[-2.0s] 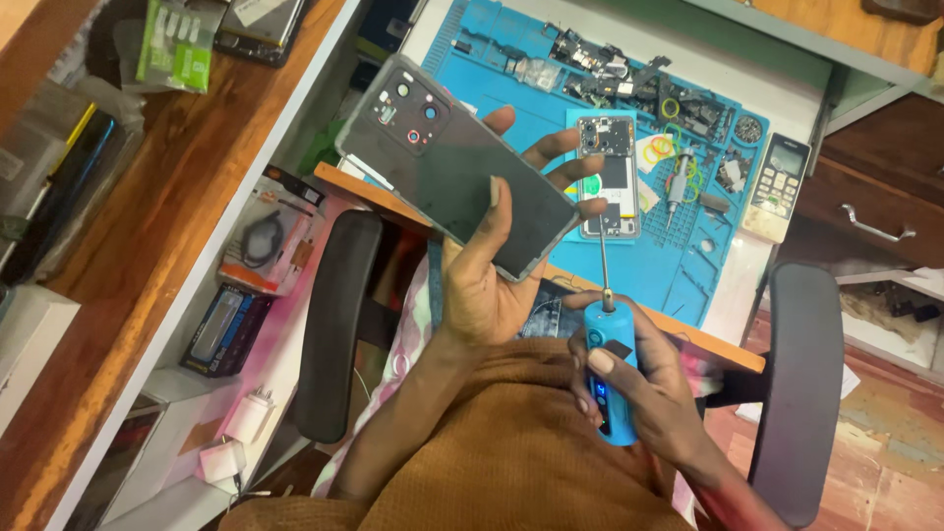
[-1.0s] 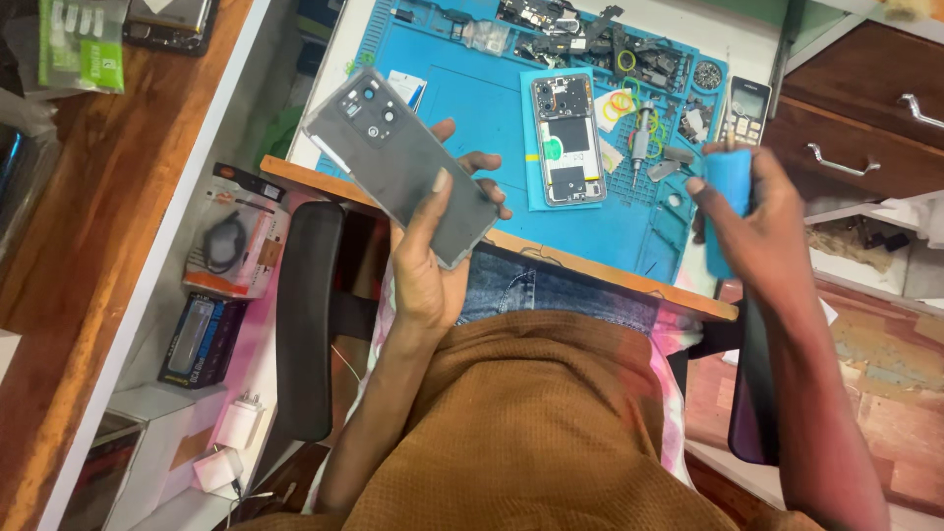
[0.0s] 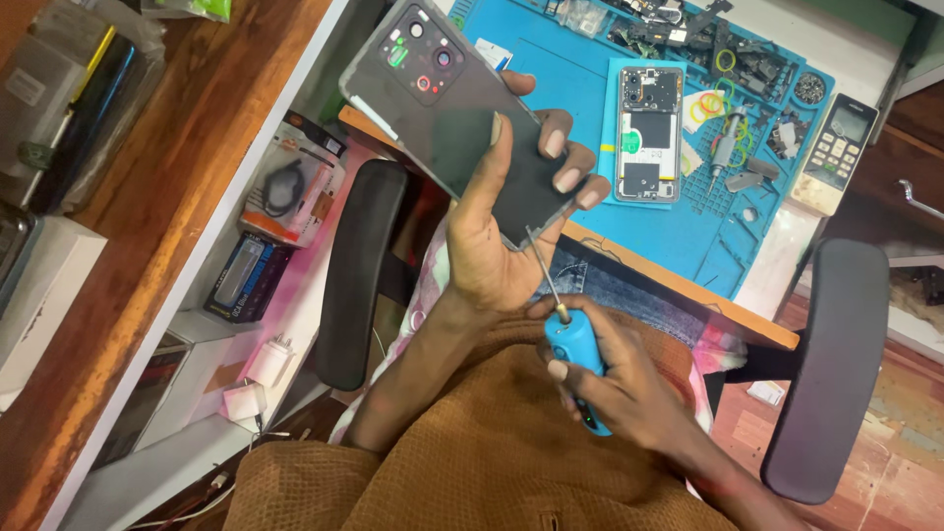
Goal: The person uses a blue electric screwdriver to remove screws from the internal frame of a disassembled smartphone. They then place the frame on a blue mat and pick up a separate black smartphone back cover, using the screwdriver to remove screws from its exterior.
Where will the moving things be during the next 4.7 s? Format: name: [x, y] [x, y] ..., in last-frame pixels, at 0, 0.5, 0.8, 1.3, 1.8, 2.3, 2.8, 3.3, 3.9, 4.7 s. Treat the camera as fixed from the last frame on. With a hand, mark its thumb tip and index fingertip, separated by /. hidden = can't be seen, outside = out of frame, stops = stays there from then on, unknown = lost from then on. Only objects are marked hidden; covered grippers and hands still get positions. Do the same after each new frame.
black smartphone back cover: [460, 124] [467, 173] [457, 208] [462, 207] [455, 179] [470, 155] [472, 150] [474, 158] [481, 162] [497, 211]
blue electric screwdriver: [578, 366] [590, 366] [591, 370] [591, 370] [596, 374] [609, 369] [613, 364] [612, 356] [618, 352] [597, 354]
left hand: [489, 128]/[520, 99] [534, 170]/[570, 117] [595, 212]/[610, 98] [601, 211]/[594, 124] [508, 153]/[520, 152] [520, 145]/[534, 138] [530, 143]/[545, 141] [528, 146]/[545, 144] [535, 153]/[555, 157] [625, 239]/[618, 162]
right hand: [549, 365]/[535, 316] [561, 366]/[548, 320] [570, 368]/[556, 318] [567, 363]/[560, 316] [565, 371]/[559, 325] [580, 369]/[570, 328] [582, 364]/[570, 327] [578, 352]/[574, 319] [587, 345]/[581, 307] [572, 337]/[575, 292]

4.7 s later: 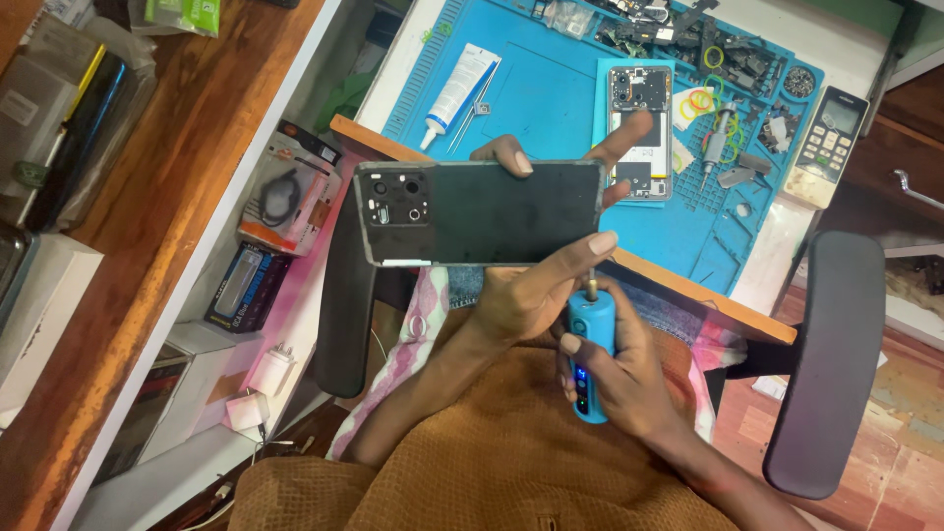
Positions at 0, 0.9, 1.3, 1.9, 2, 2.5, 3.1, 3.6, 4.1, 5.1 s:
black smartphone back cover: [479, 214] [470, 234] [474, 236] [486, 242] [490, 231] [489, 224] [511, 180] [516, 177] [525, 189] [554, 222]
blue electric screwdriver: [592, 351] [598, 348] [605, 344] [623, 342] [624, 342] [627, 346] [635, 346] [624, 347] [625, 339] [640, 324]
left hand: [608, 237]/[595, 161] [606, 236]/[631, 179] [611, 246]/[638, 173] [618, 257]/[639, 193] [611, 263]/[627, 204] [601, 263]/[591, 205] [546, 188]/[608, 163] [547, 182]/[610, 189] [555, 197]/[610, 207] [583, 250]/[638, 219]
right hand: [566, 335]/[567, 290] [572, 336]/[571, 296] [576, 336]/[581, 292] [592, 330]/[595, 285] [596, 333]/[598, 292] [596, 335]/[596, 298] [602, 357]/[597, 316] [591, 345]/[589, 313] [592, 335]/[592, 300] [609, 321]/[618, 276]

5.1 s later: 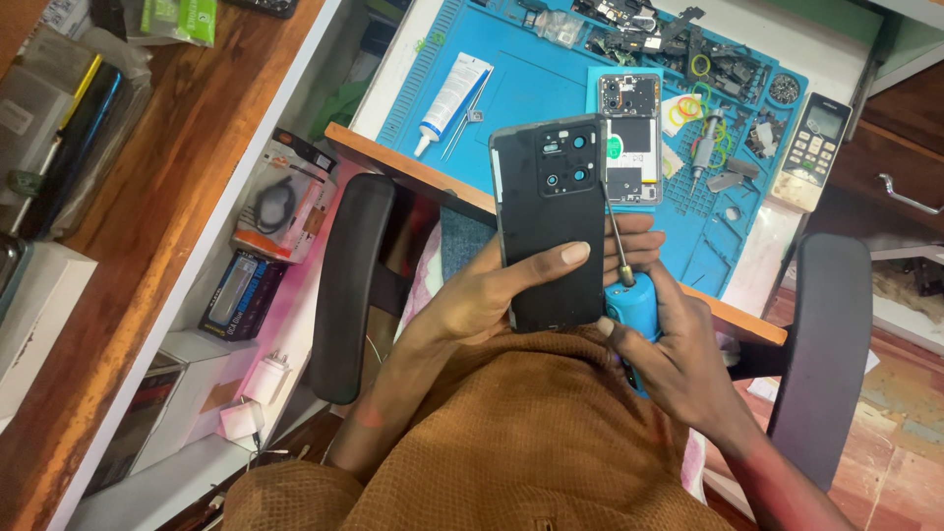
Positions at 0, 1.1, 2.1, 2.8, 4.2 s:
black smartphone back cover: [550, 223] [561, 262] [564, 268] [571, 274] [576, 235]
blue electric screwdriver: [634, 324] [641, 329] [639, 327] [645, 320] [673, 296]
left hand: [579, 250]/[632, 220] [577, 223]/[617, 185] [580, 228]/[621, 201] [593, 242]/[628, 205] [614, 323]/[624, 210]
right hand: [604, 322]/[613, 277] [608, 329]/[615, 284] [612, 326]/[615, 288] [616, 315]/[618, 280] [659, 256]/[678, 225]

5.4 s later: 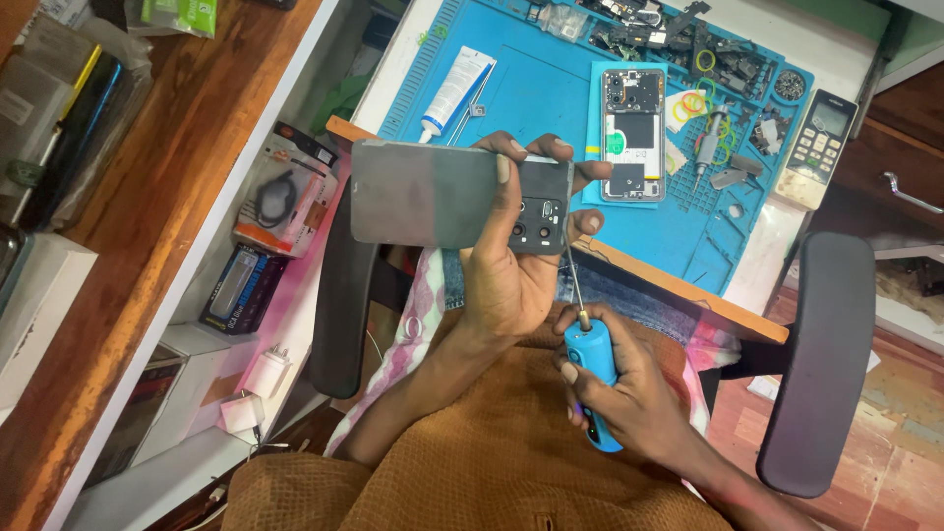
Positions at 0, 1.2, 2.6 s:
black smartphone back cover: [460, 196] [467, 225] [508, 208]
blue electric screwdriver: [593, 381] [591, 378] [634, 345]
left hand: [498, 166]/[522, 164] [506, 187]/[526, 189] [546, 194]/[605, 188]
right hand: [561, 367]/[561, 331] [565, 363]/[566, 319] [606, 324]/[610, 294]

